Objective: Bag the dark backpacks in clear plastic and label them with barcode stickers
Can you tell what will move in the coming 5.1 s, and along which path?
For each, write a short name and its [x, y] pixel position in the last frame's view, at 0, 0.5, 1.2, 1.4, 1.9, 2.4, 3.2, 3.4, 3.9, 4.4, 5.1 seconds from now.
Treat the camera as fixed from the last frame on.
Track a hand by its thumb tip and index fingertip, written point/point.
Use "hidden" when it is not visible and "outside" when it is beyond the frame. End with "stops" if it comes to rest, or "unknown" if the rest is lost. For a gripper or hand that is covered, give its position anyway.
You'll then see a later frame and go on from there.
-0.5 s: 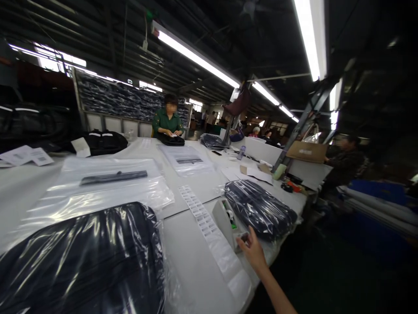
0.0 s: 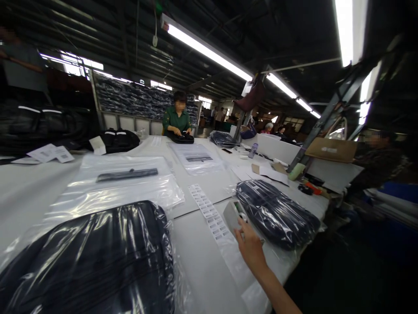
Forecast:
strip of barcode stickers: [220, 231] [213, 231] [217, 233] [216, 235] [211, 238] [211, 237] [216, 235] [214, 236] [211, 231] [215, 226] [215, 226]
small white barcode sticker: hidden hidden hidden hidden hidden hidden hidden hidden hidden [220, 211] [115, 232]
right hand: [237, 230]/[237, 221] [221, 231]/[222, 232] [225, 236]/[229, 232] [225, 237]/[226, 232] [224, 239]/[222, 236] [224, 237]/[223, 238] [225, 242]/[222, 237] [226, 245]/[219, 242] unknown

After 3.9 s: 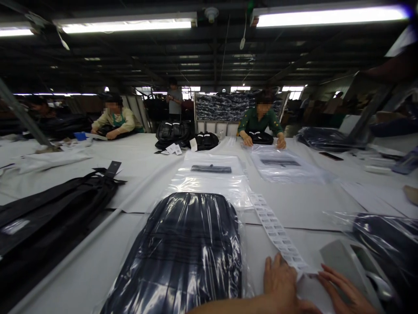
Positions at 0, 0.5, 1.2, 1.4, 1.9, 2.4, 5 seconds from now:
small white barcode sticker: hidden [318, 243] [199, 210] [203, 205] [191, 212] [188, 215] hidden
left hand: outside/[303, 271] [284, 291]/[286, 277] [196, 248]/[206, 235] [187, 264]/[198, 236] [187, 268]/[199, 237] [186, 239]/[191, 219] [218, 225]/[218, 217]

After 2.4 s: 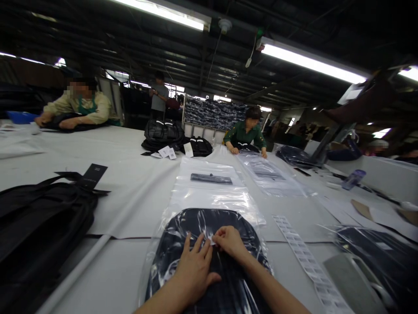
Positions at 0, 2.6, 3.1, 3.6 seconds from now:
black backpack with reflective straps and hang tags: [38, 227] [38, 227] [38, 227] outside
left hand: [224, 276]/[218, 245] [274, 258]/[263, 245] unknown

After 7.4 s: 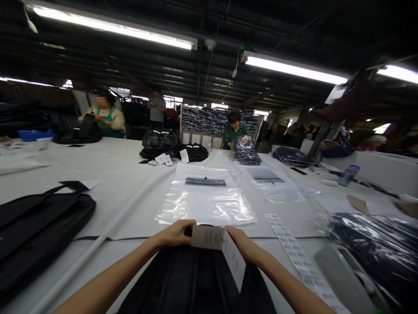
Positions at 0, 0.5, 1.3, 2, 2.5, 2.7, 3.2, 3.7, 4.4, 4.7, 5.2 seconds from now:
black backpack with reflective straps and hang tags: [196, 290] [196, 279] [195, 280] [196, 274] [195, 276] [196, 274] [199, 253] [203, 251] [194, 304] [200, 305] [201, 305]
left hand: [196, 246]/[198, 239] [191, 270]/[198, 261] [196, 261]/[198, 250] [193, 247]/[192, 258] [186, 240]/[183, 249] [185, 238]/[177, 249] [181, 233]/[183, 236] [211, 245]/[211, 223] [199, 226]/[202, 222] [200, 290]/[202, 283] [195, 290]/[202, 271]
right hand: [228, 243]/[221, 241] [222, 261]/[221, 250] [223, 253]/[225, 260] [232, 259]/[230, 267] [227, 247]/[228, 253] [223, 241]/[225, 248] [222, 242]/[222, 245] [221, 242]/[222, 244] [220, 241]/[223, 246] [219, 241]/[222, 246] [225, 250]/[230, 261]

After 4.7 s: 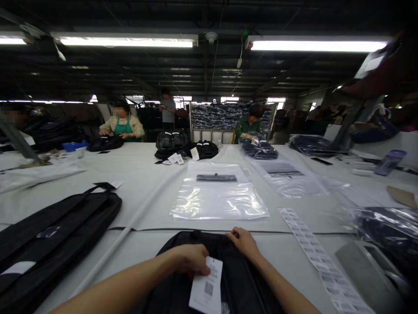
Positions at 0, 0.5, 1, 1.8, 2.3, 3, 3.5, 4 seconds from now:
black backpack with reflective straps and hang tags: [209, 288] [210, 288] [210, 287] [209, 278] [208, 287] outside outside outside
left hand: [208, 275]/[209, 269] [204, 274]/[211, 260] [230, 249]/[224, 243] [210, 232]/[207, 233] [205, 223]/[193, 233] [201, 254]/[202, 235] outside outside
right hand: [228, 233]/[231, 238] [232, 241]/[238, 252] [232, 249]/[236, 240] [224, 246]/[224, 228] [226, 248]/[237, 229] [226, 230]/[239, 216] outside outside

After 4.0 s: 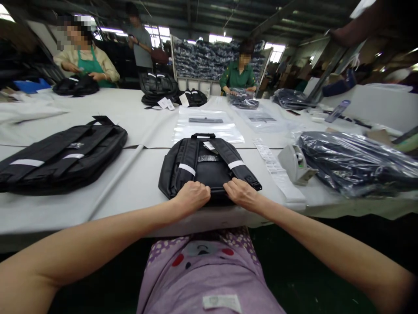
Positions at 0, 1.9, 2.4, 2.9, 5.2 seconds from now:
right hand: [227, 193]/[228, 194] [233, 192]/[227, 189] [233, 193]/[224, 190] [234, 198]/[222, 193] unknown

